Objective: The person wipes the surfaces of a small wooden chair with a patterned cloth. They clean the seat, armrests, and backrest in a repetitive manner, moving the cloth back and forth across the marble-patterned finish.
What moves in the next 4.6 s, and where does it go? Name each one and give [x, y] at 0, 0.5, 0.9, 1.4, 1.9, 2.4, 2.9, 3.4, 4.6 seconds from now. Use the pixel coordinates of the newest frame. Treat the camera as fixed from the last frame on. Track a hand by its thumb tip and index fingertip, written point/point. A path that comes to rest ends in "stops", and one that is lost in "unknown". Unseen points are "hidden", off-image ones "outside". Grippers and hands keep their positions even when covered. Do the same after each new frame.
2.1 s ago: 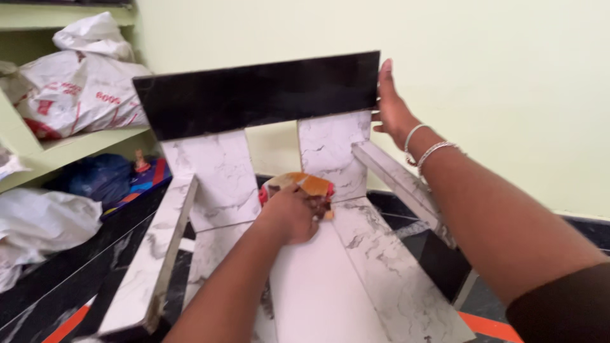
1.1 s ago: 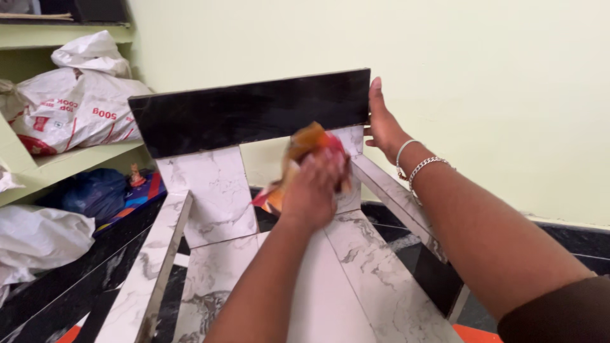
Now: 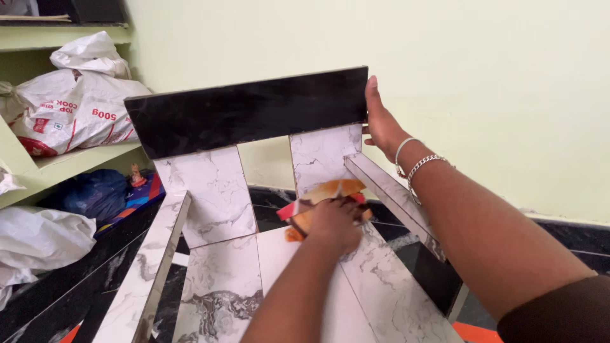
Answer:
orange, brown and red patterned cloth: [324, 200] [289, 162] [315, 154] [316, 151] [318, 154] [267, 163] [305, 180] [285, 194] [295, 159]
left hand: [352, 227]/[359, 207] [319, 182]/[317, 144] [349, 178]/[349, 148] [355, 174]/[359, 158] [350, 177]/[350, 158] [291, 182]/[273, 157] [326, 179]/[312, 146] [271, 180]/[287, 174] [320, 182]/[316, 155]
right hand: [372, 80]/[353, 98] [383, 77]/[355, 105] [394, 76]/[363, 105] [388, 78]/[361, 107] [386, 80]/[360, 106] [380, 80]/[353, 104] [379, 82]/[356, 96] [373, 77]/[353, 96] [373, 81]/[352, 103]

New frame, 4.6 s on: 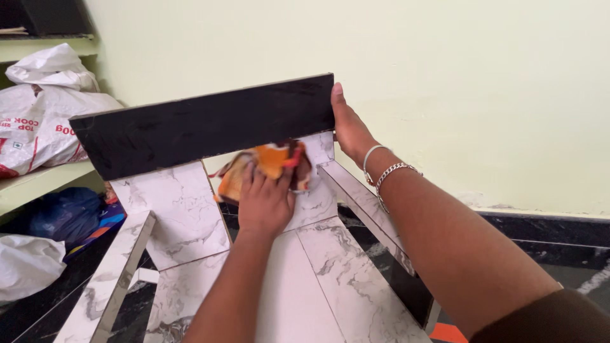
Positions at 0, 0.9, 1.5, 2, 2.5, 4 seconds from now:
orange, brown and red patterned cloth: [265, 168] [305, 203] [276, 228] [264, 167] [314, 212] outside
left hand: [292, 190]/[287, 163] [324, 232]/[323, 214] [298, 248]/[292, 246] [295, 188]/[283, 160] [341, 229]/[341, 214] outside/[228, 335]
right hand: [337, 86]/[321, 108] [338, 85]/[327, 100] [340, 83]/[326, 100] [336, 83]/[323, 109] [337, 83]/[332, 102] [340, 340]/[291, 330]

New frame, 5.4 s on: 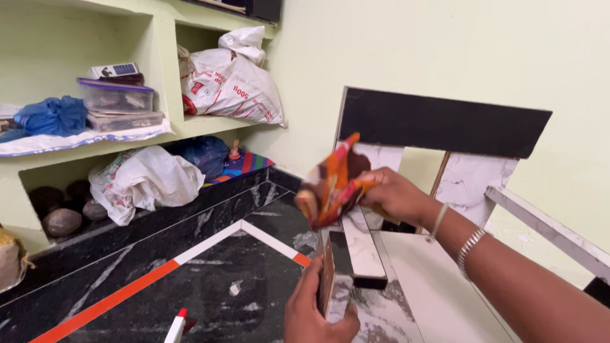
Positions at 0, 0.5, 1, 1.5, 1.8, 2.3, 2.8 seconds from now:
orange, brown and red patterned cloth: [334, 183] [351, 231] [328, 176] [411, 298] outside outside outside
left hand: [347, 307]/[316, 252] [349, 308]/[324, 253] [347, 307]/[315, 250] [357, 313]/[321, 257] [345, 321]/[296, 269] outside outside
right hand: [360, 196]/[345, 196] [402, 254]/[373, 236] [349, 188]/[352, 199] [475, 263]/[431, 252] [559, 314]/[518, 303] outside outside

